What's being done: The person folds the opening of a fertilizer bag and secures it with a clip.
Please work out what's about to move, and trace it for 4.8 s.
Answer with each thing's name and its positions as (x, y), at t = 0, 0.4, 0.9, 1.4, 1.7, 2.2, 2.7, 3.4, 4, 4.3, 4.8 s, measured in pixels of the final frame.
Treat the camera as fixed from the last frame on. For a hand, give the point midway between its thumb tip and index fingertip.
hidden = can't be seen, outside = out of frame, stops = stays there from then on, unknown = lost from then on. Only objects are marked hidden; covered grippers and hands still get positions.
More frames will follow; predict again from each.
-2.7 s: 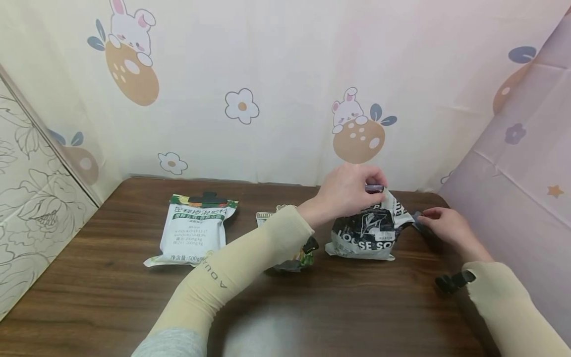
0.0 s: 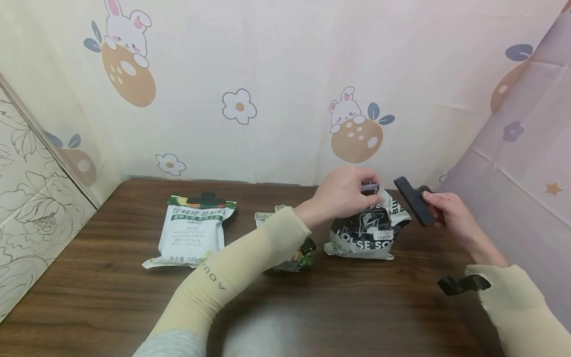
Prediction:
large black bag clip: (415, 200) (411, 192) (408, 196) (408, 200) (404, 202) (397, 203) (392, 202) (392, 199) (387, 194) (386, 192) (382, 195)
left hand: (390, 196) (390, 195) (390, 196) (389, 196) (390, 196) (390, 197) (388, 196) (363, 196) (346, 202) (346, 201) (347, 207)
right hand: (440, 205) (429, 200) (425, 188) (427, 191) (420, 192) (412, 193) (406, 194) (401, 207) (401, 208) (400, 206) (397, 212)

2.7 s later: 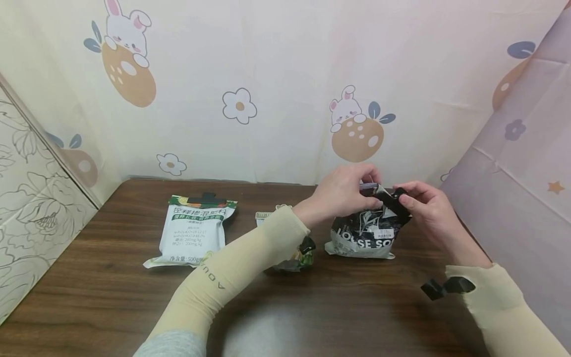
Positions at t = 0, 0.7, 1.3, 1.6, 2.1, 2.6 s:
black and white fertilizer bag: (362, 225) (362, 220) (361, 217) (362, 217) (364, 223) (368, 237)
large black bag clip: (393, 201) (393, 198) (388, 193) (387, 192) (383, 195) (380, 207)
left hand: (389, 196) (364, 195) (347, 202) (347, 200) (348, 207) (350, 219)
right hand: (407, 193) (402, 207) (402, 207) (401, 206) (398, 212) (397, 224)

